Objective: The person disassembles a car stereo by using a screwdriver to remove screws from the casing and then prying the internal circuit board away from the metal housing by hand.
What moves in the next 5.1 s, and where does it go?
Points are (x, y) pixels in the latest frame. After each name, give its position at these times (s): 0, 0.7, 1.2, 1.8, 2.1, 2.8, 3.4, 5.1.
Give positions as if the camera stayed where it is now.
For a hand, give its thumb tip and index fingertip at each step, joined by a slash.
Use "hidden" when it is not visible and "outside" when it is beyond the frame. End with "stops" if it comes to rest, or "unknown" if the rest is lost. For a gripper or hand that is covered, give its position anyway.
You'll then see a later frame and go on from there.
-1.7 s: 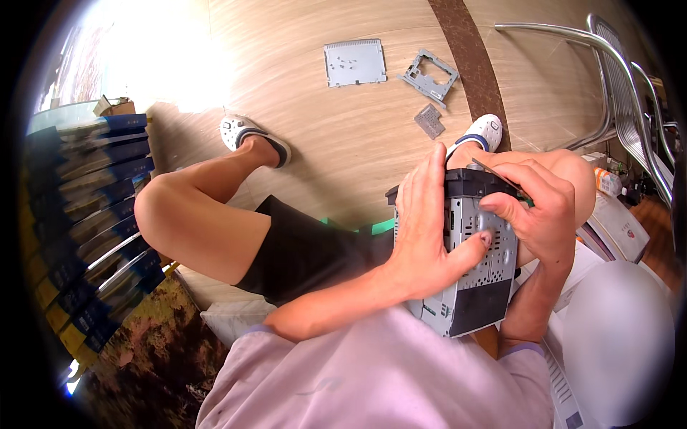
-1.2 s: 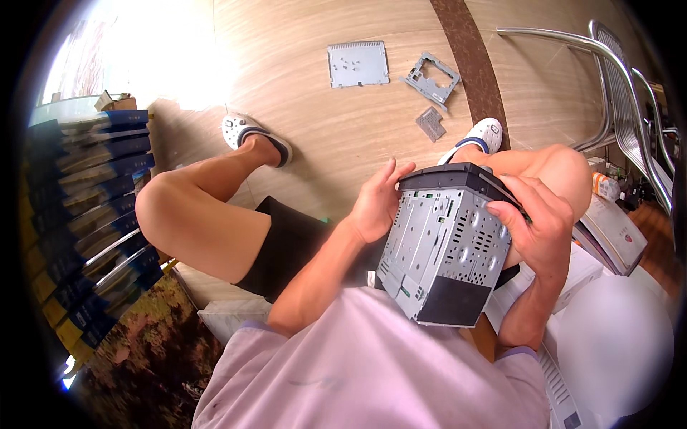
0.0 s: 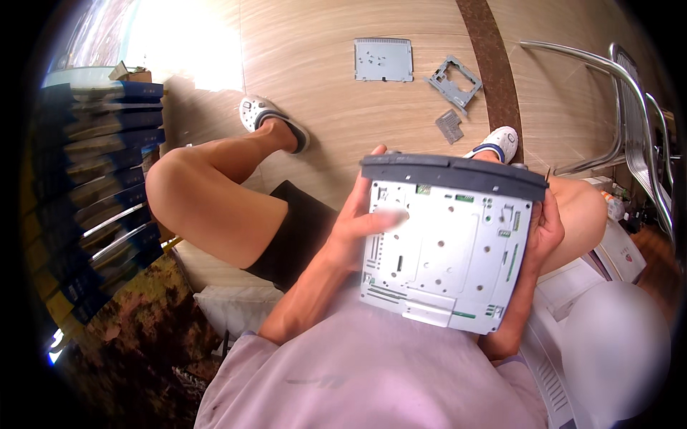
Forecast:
car stereo with black faceplate: (445, 241) (445, 229) (440, 241) (457, 228) (434, 234) (377, 213) (387, 220) (400, 229)
green-handled screwdriver: (549, 175) hidden hidden hidden hidden (454, 193) (455, 191) (464, 189)
left hand: (402, 211)/(380, 148) (387, 219)/(353, 138) (407, 217)/(387, 173) (455, 232)/(468, 217) (411, 233)/(434, 218) (338, 182)/(377, 206) (359, 194)/(391, 212) (392, 219)/(410, 234)
right hand: (536, 195)/(527, 176) (511, 189)/(502, 166) (468, 212)/(468, 172) (496, 159)/(482, 155) (472, 166)/(454, 165) (467, 203)/(460, 181) (463, 199)/(457, 178) (484, 190)/(474, 179)

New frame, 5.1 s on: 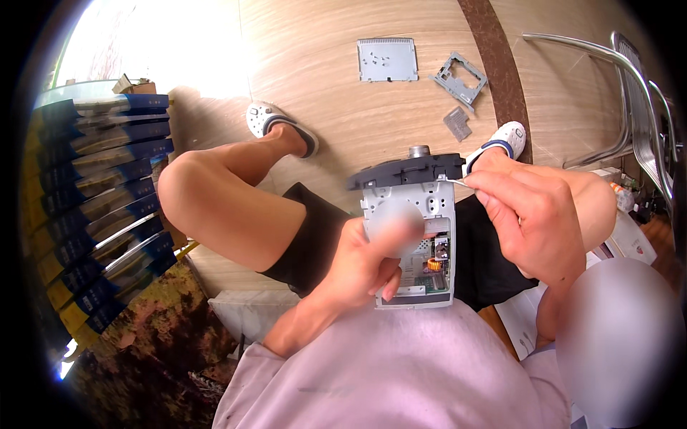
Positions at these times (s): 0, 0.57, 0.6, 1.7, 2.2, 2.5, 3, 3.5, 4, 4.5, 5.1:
car stereo with black faceplate: (411, 230) (426, 228) (423, 228) hidden hidden hidden hidden hidden (425, 227) stops
green-handled screwdriver: (472, 188) (497, 207) (504, 210) (453, 191) (449, 188) (436, 179) (433, 184) (421, 184) (413, 186) (428, 185) (439, 195)
left hand: (403, 220)/(421, 234) (416, 213)/(431, 230) (414, 211)/(430, 229) unknown
right hand: (493, 188)/(483, 178) (510, 202)/(500, 190) (517, 202)/(506, 189) (464, 199)/(455, 180) (461, 197)/(455, 182) (459, 193)/(449, 175) (454, 200)/(442, 178) (444, 201)/(430, 181) (444, 201)/(428, 184) (447, 198)/(440, 183) (452, 197)/(468, 210)

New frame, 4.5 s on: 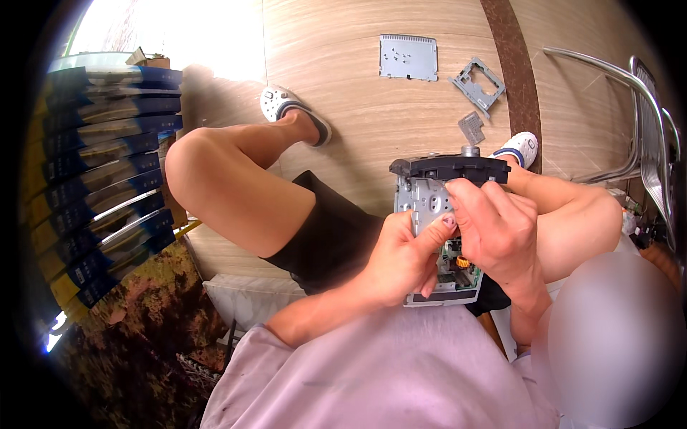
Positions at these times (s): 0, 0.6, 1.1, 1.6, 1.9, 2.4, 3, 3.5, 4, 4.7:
car stereo with black faceplate: (442, 227) (439, 229) (441, 225) (442, 228) (444, 231) (441, 229) (443, 227) (427, 202) (429, 219) (426, 217)
green-handled screwdriver: (445, 184) (457, 195) (457, 186) (460, 204) (465, 200) (458, 189) (466, 182) (530, 220) (516, 241) (510, 231)
left hand: (455, 215)/(456, 241) (464, 223)/(459, 248) (462, 215)/(459, 241) (463, 225)/(462, 248) (461, 229)/(462, 249) (462, 222)/(461, 245) (472, 221)/(464, 244) (484, 235)/(474, 228) (469, 246)/(466, 229) (474, 241)/(477, 222)
right hand: (463, 199)/(459, 183) (469, 197)/(485, 213) (468, 199)/(480, 204) (466, 197)/(474, 202) (474, 196)/(495, 214) (469, 186)/(495, 200) (477, 181)/(500, 191) (521, 210)/(526, 222) (513, 233)/(515, 242) (507, 228)/(509, 220)

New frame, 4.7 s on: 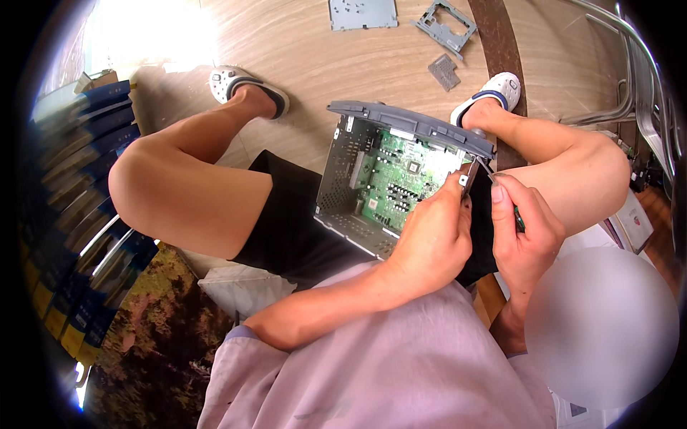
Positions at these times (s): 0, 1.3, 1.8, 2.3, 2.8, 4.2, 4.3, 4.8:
car stereo with black faceplate: (399, 182) (399, 180) (399, 180) (400, 180) (400, 180) (392, 179) (395, 179) (420, 192)
green-handled screwdriver: (502, 191) (505, 190) (508, 191) (504, 189) (494, 181) (451, 150) (451, 149) (505, 122)
right hand: (499, 187)/(500, 177) (499, 184)/(501, 178) (504, 184)/(506, 179) (502, 185)/(505, 180) (495, 185)/(497, 180) (455, 155)/(468, 158) (458, 152)/(470, 154) (438, 144)/(450, 146)

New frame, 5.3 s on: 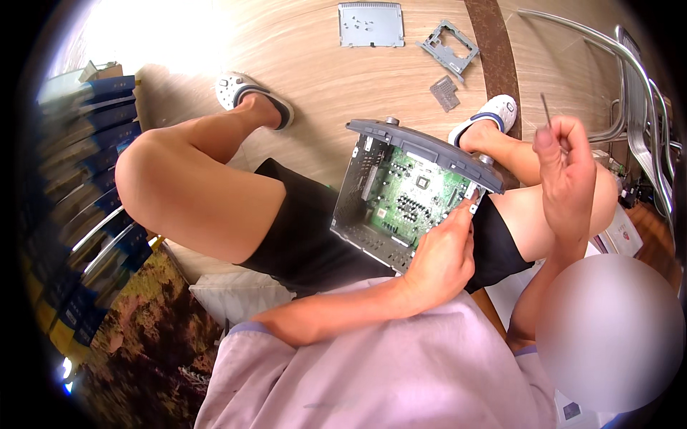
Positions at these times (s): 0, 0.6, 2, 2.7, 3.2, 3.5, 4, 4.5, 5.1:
car stereo with black faceplate: (412, 197) (412, 197) (459, 266) (399, 256) (388, 240) (391, 238) (392, 239) stops
green-handled screwdriver: (551, 124) (500, 179) hidden (536, 213) (507, 217) (498, 203) (504, 203) (502, 202) (490, 206)
left hand: (463, 236)/(470, 197) (462, 227)/(473, 195) (426, 190)/(451, 162) (340, 233)/(358, 185) (335, 202)/(335, 218) (336, 202)/(334, 218) (335, 205)/(330, 224) (335, 219)/(357, 176) (339, 224)/(358, 180)
right hand: (535, 128)/(542, 131) (472, 191)/(473, 156) (529, 293)/(554, 255) (514, 228)/(514, 182) (513, 233)/(507, 210) (506, 217)/(504, 194) (510, 212)/(509, 195) (506, 208)/(505, 195) (489, 200)/(496, 195)

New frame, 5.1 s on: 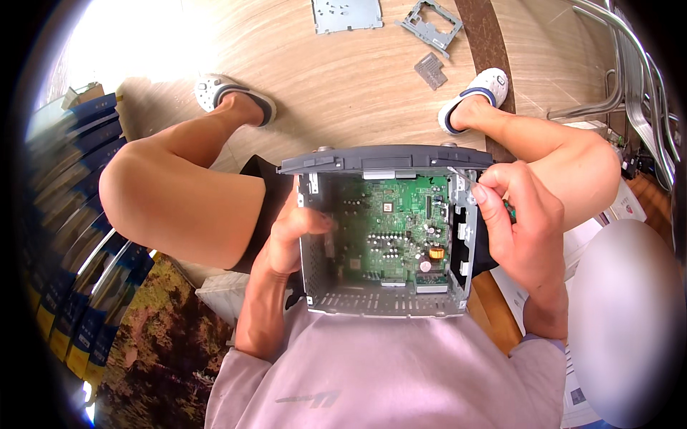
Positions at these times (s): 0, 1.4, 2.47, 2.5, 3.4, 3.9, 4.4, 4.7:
car stereo with black faceplate: (386, 230) (381, 222) (383, 208) (384, 209) (387, 214) (386, 215) (387, 213) (382, 216)
green-handled screwdriver: (483, 193) (447, 153) (461, 153) (461, 153) (437, 153) (438, 150) (439, 149) (423, 151)
left hand: (323, 223)/(343, 172) (315, 231)/(324, 174) (329, 205)/(325, 162) (329, 206)/(326, 161) (329, 220)/(326, 163) (329, 226)/(323, 163) (330, 223)/(318, 158) (328, 227)/(316, 162)
right hand: (482, 186)/(489, 181) (457, 156)/(460, 155) (463, 152)/(462, 149) (465, 153)/(464, 149) (444, 154)/(442, 151) (453, 151)/(452, 150) (445, 149)/(442, 147) (432, 152)/(433, 150)

